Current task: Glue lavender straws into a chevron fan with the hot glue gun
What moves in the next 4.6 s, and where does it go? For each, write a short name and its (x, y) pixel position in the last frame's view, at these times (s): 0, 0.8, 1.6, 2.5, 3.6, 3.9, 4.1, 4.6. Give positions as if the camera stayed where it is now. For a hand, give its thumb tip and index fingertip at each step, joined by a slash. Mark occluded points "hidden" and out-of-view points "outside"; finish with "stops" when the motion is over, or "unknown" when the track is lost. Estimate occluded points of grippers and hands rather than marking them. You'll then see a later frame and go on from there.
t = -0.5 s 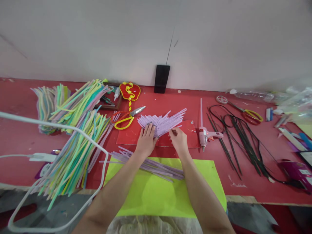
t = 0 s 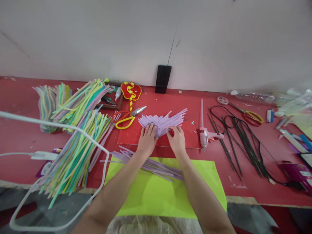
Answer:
left hand: (157, 136)/(156, 127) (156, 139)/(156, 126) (153, 137)/(157, 129) (155, 138)/(158, 130) (152, 135)/(154, 124) (149, 132)/(149, 122) (148, 131)/(149, 121) (143, 126)/(144, 117)
right hand: (168, 131)/(167, 129) (168, 131)/(167, 128) (169, 130)/(167, 127) (167, 130)/(168, 127) (159, 135)/(156, 126) stops

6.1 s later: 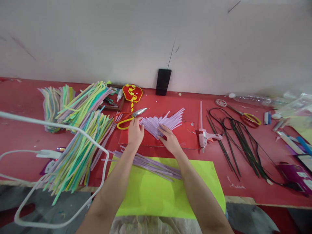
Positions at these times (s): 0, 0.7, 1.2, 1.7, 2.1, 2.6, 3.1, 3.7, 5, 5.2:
pink hot glue gun: (204, 136) (204, 136) (205, 134) (206, 132) (204, 118) (187, 119) (182, 126) (177, 130) (175, 131) (175, 131)
left hand: (142, 125)/(143, 118) (157, 138)/(160, 128) (158, 138)/(160, 129) (158, 138)/(160, 128) (159, 138)/(160, 129) (159, 137)/(159, 126) (155, 135)/(157, 135) (157, 138)/(158, 138) stops

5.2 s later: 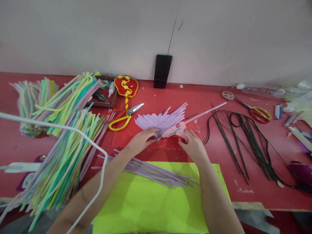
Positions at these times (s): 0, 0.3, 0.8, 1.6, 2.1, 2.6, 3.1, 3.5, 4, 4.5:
pink hot glue gun: (176, 130) (177, 130) (181, 129) (184, 127) (186, 127) (187, 127) (189, 126) (191, 125) (194, 125) (195, 125)
right hand: (180, 139)/(180, 131) (181, 138)/(181, 131) (183, 138)/(184, 130) (186, 136)/(188, 129) (187, 136)/(189, 131) (188, 136)/(190, 130) (190, 136)/(193, 129) (192, 136)/(195, 128) (193, 135)/(196, 130) (194, 135)/(197, 131)

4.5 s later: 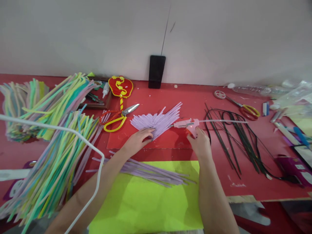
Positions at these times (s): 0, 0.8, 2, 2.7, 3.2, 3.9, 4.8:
pink hot glue gun: (189, 124) (193, 123) (205, 125) stops
right hand: (188, 134)/(191, 130) (190, 132)/(195, 129) (175, 126)/(170, 123) (175, 129)/(169, 125) (174, 127)/(168, 125) (173, 129)/(165, 124) (173, 129)/(165, 125)

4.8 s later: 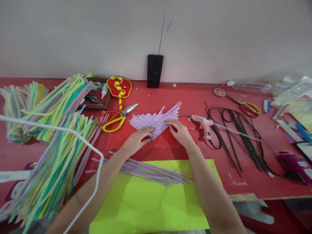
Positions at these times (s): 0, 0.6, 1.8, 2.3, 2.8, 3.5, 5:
right hand: (172, 128)/(164, 124) (172, 127)/(164, 124) (164, 131)/(161, 130) (160, 134)/(156, 132) (160, 134)/(157, 133) (157, 136)/(155, 135) (178, 125)/(174, 122)

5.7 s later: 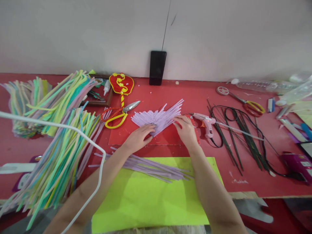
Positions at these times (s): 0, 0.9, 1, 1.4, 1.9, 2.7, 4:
pink hot glue gun: (207, 122) (213, 116) (211, 114) (192, 117) (193, 117) (189, 119) (191, 118)
left hand: (151, 136)/(156, 132) (166, 126)/(167, 124) (166, 127)/(167, 124) (167, 126)/(167, 125) (169, 125)/(170, 123) stops
right hand: (177, 122)/(172, 119) (211, 120)/(215, 121) (209, 119)/(213, 120) (189, 126)/(197, 121) (191, 125)/(198, 121) (190, 126)/(194, 122) (192, 126)/(197, 123)

